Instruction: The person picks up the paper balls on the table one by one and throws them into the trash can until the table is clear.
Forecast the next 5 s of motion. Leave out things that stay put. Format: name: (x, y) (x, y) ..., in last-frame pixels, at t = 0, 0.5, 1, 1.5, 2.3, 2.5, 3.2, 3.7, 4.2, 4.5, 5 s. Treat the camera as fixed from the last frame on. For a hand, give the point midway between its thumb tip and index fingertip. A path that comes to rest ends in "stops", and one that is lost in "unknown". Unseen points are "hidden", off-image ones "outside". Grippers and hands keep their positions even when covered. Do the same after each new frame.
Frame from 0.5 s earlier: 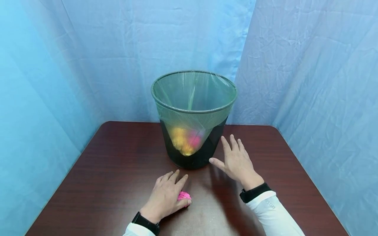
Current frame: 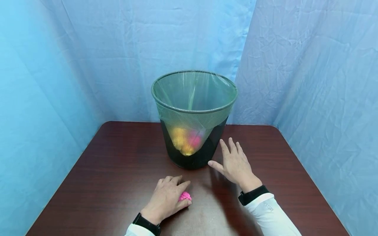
pink crumpled paper ball: (185, 198) (185, 198) (186, 198) (186, 200) (179, 190) (176, 187) (168, 176) (163, 167) (159, 159) (158, 156) (157, 149)
left hand: (192, 192) (190, 197) (189, 199) (190, 202) (183, 191) (181, 188) (173, 176) (168, 166) (164, 160) (163, 156) (162, 149)

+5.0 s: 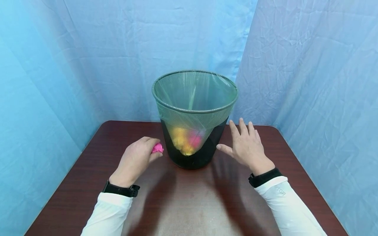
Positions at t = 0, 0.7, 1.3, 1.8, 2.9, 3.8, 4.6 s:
pink crumpled paper ball: (157, 149) (155, 141) (153, 134) (151, 129) (147, 114) (147, 101) (156, 94)
left hand: (163, 149) (160, 141) (158, 134) (157, 130) (152, 114) (154, 102) (163, 95)
right hand: (226, 133) (228, 126) (231, 120) (233, 116) unknown

